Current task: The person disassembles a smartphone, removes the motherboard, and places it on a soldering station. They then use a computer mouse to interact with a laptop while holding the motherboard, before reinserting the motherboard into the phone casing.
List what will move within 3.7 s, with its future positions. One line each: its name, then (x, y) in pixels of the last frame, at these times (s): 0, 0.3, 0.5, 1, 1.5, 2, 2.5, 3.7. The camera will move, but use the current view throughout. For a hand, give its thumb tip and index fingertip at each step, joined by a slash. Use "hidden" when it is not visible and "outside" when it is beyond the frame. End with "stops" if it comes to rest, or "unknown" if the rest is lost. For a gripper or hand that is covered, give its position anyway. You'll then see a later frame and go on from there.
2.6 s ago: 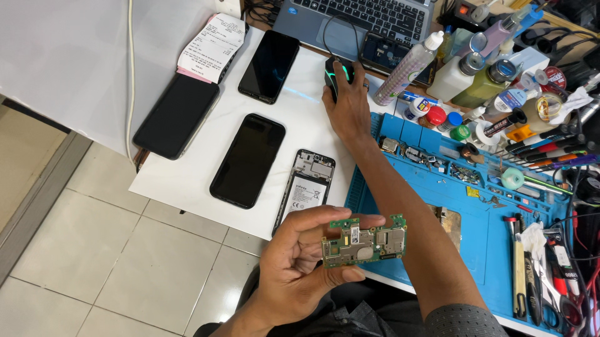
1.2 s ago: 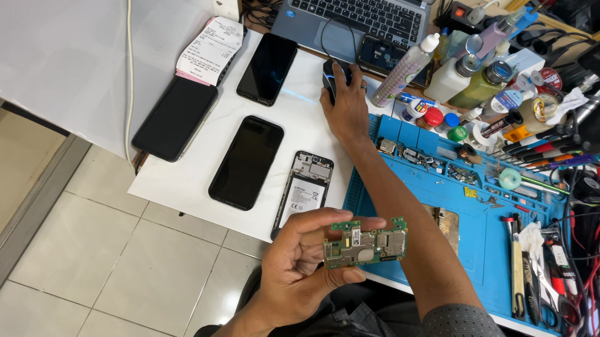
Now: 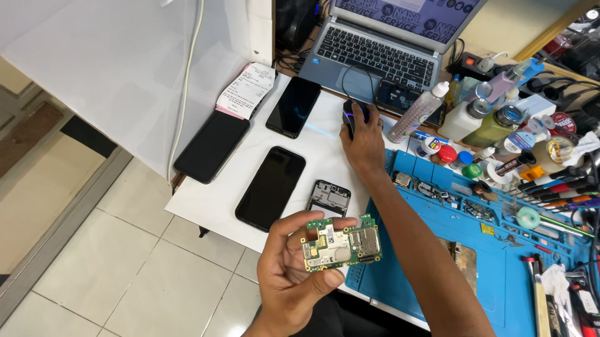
green phone motherboard: (341, 245) (342, 245) (349, 243) (343, 227) (295, 214) (318, 218) (421, 268) outside
left hand: (338, 279)/(321, 224) (342, 279)/(322, 223) (348, 274)/(329, 221) (344, 260)/(323, 210) (299, 241)/(269, 196) (321, 249)/(296, 198) (421, 296)/(408, 247) outside
right hand: (345, 130)/(355, 109) (349, 132)/(359, 109) (351, 132)/(361, 111) (351, 131)/(360, 110) (350, 131)/(369, 104) (405, 128)/(395, 115) (432, 316)/(455, 258) outside

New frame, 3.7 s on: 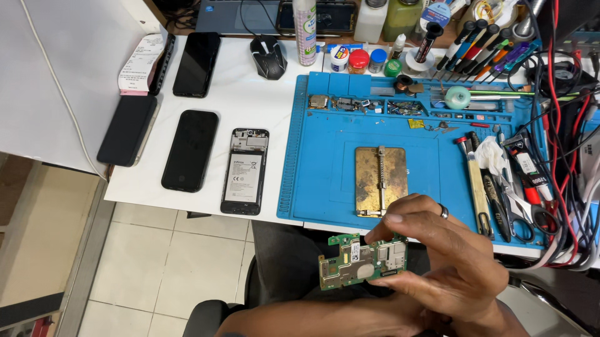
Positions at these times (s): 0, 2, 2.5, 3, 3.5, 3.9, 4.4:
green phone motherboard: (363, 262) (382, 259) (382, 260) stops
left hand: (454, 283)/(471, 292) (450, 294)/(458, 303) (446, 276)/(452, 292) (429, 279)/(405, 257) (452, 280)/(453, 287) (447, 273)/(467, 277) (452, 284)/(463, 282)
right hand: (374, 285)/(397, 220) (398, 279)/(416, 216) (400, 280)/(417, 219) (398, 282)/(417, 219) (394, 281)/(415, 219) (389, 282)/(412, 220) (397, 282)/(414, 223)

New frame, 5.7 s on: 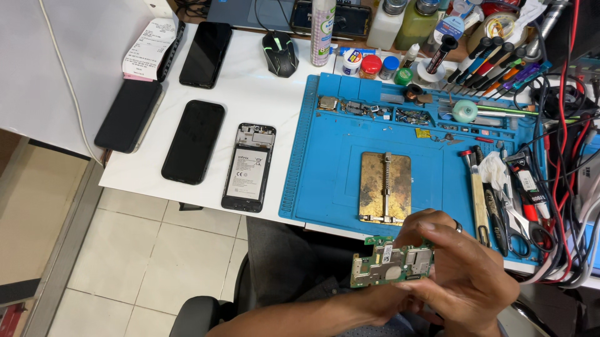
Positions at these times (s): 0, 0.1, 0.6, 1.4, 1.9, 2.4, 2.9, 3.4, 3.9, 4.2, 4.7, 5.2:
green phone motherboard: (392, 264) (393, 264) (401, 263) (390, 243) (399, 227) (398, 227) (398, 226) (397, 224) (399, 214) (401, 211) (474, 270) (466, 259)
opened phone casing with battery: (248, 168) (248, 168) (248, 168) (248, 168) (248, 168) (248, 168) (248, 168) (248, 168) (248, 168) (254, 169) (371, 252) (373, 251)
left hand: (445, 282)/(454, 290) (446, 281)/(447, 295) (384, 272)/(382, 278) (383, 253)/(376, 259) (366, 247)/(363, 250) (364, 245)/(362, 250) (365, 242)/(363, 248) (362, 239)/(361, 245) (266, 189)/(224, 157) (272, 190)/(238, 153) (370, 286)/(352, 241) (374, 289)/(354, 243)
right hand: (404, 285)/(429, 227) (405, 287)/(430, 228) (413, 286)/(432, 224) (408, 259)/(402, 255) (417, 247)/(409, 250) (418, 250)/(407, 255) (417, 249)/(409, 253) (414, 248)/(408, 247) (416, 235)/(407, 234) (419, 236)/(410, 230) (476, 293)/(470, 297) (473, 283)/(473, 278)

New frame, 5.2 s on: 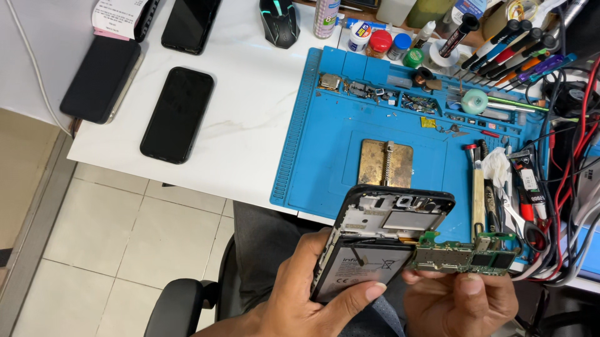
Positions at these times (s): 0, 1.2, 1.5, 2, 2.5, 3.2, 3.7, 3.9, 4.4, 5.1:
green phone motherboard: (464, 257) (451, 250) (435, 242) (418, 234) (417, 231) (449, 219) (442, 220) (437, 219) (450, 223) (447, 226)
opened phone casing with battery: (375, 251) (363, 255) (348, 248) (331, 241) (330, 244) (290, 193) (285, 191) (266, 169) (279, 199) (282, 210)
left hand: (373, 293)/(352, 239) (366, 291)/(349, 226) (355, 284)/(336, 227) (340, 275)/(320, 225) (337, 272)/(317, 230) (263, 179)/(323, 157) (237, 163)/(304, 149) (219, 163)/(280, 126) (305, 257)/(256, 159) (316, 272)/(257, 174)
right hand: (471, 283)/(469, 277) (456, 277)/(455, 271) (442, 267)/(439, 263) (427, 258)/(423, 258) (425, 253)/(422, 250) (455, 241)/(445, 247) (449, 243)/(438, 249) (444, 242)/(436, 245) (455, 248)/(442, 250) (453, 251)/(439, 252)

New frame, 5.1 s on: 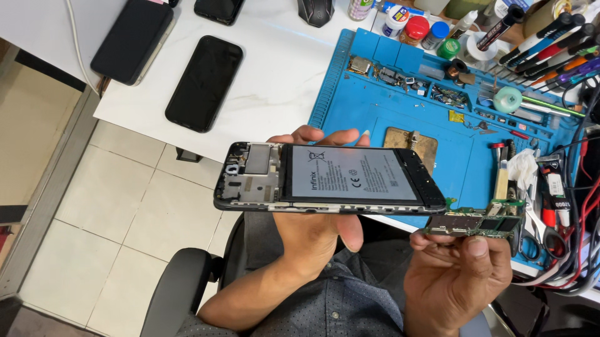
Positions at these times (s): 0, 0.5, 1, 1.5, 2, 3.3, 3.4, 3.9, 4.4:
green phone motherboard: (473, 222) (475, 217) (476, 212) (499, 235) (497, 234) (485, 231) (484, 230) (478, 231) (529, 258)
opened phone casing with battery: (328, 178) (335, 177) (338, 176) (362, 194) (332, 174) (324, 162) (323, 162) (320, 160) (384, 257)
left hand: (351, 246)/(297, 144) (373, 234)/(302, 145) (402, 200)/(331, 169) (408, 246)/(395, 207) (377, 171)/(295, 173) (363, 154)/(281, 160) (365, 155)/(280, 159) (359, 156)/(279, 152) (372, 244)/(407, 228)
right hand: (479, 247)/(462, 248) (482, 241)/(470, 240) (481, 239)/(472, 237) (498, 261)/(483, 258) (498, 265)/(486, 259) (487, 257)/(476, 257) (486, 256)/(477, 255) (483, 255)/(472, 253) (517, 287)/(529, 266)

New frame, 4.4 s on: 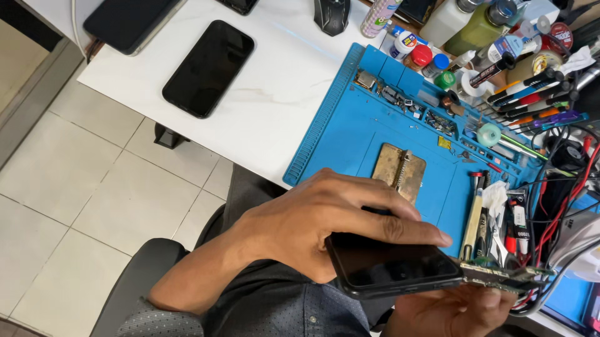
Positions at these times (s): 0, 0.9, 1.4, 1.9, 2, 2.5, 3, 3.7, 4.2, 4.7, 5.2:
green phone motherboard: (502, 277) (479, 260) (477, 262) (474, 261) (473, 261) (400, 198) (280, 133) (78, 27) (112, 52) (131, 44) (142, 39)
opened phone casing with battery: (394, 262) (389, 258) (386, 262) (383, 262) (383, 261) (323, 175) (270, 167) (111, 84) (129, 95) (146, 88) (156, 86)
black computer mouse with LED lights: (331, 13) (331, 13) (331, 13) (331, 13) (331, 13) (331, 13) (331, 13) outside outside outside outside
left hand: (376, 249)/(426, 235) (390, 267)/(425, 240) (396, 280)/(433, 249) (397, 277)/(433, 250) (397, 276)/(431, 249) (344, 189)/(363, 143) (285, 162)/(287, 132) (88, 59)/(89, 25) (117, 83)/(108, 42) (136, 77)/(125, 33) (149, 73)/(139, 33)
right hand: (490, 303)/(500, 284) (467, 283)/(464, 259) (464, 285)/(458, 275) (455, 280)/(443, 267) (455, 280)/(449, 267) (416, 221)/(407, 218) (312, 131)/(316, 150) (312, 4)/outside outside (309, 6)/outside (308, 7)/outside

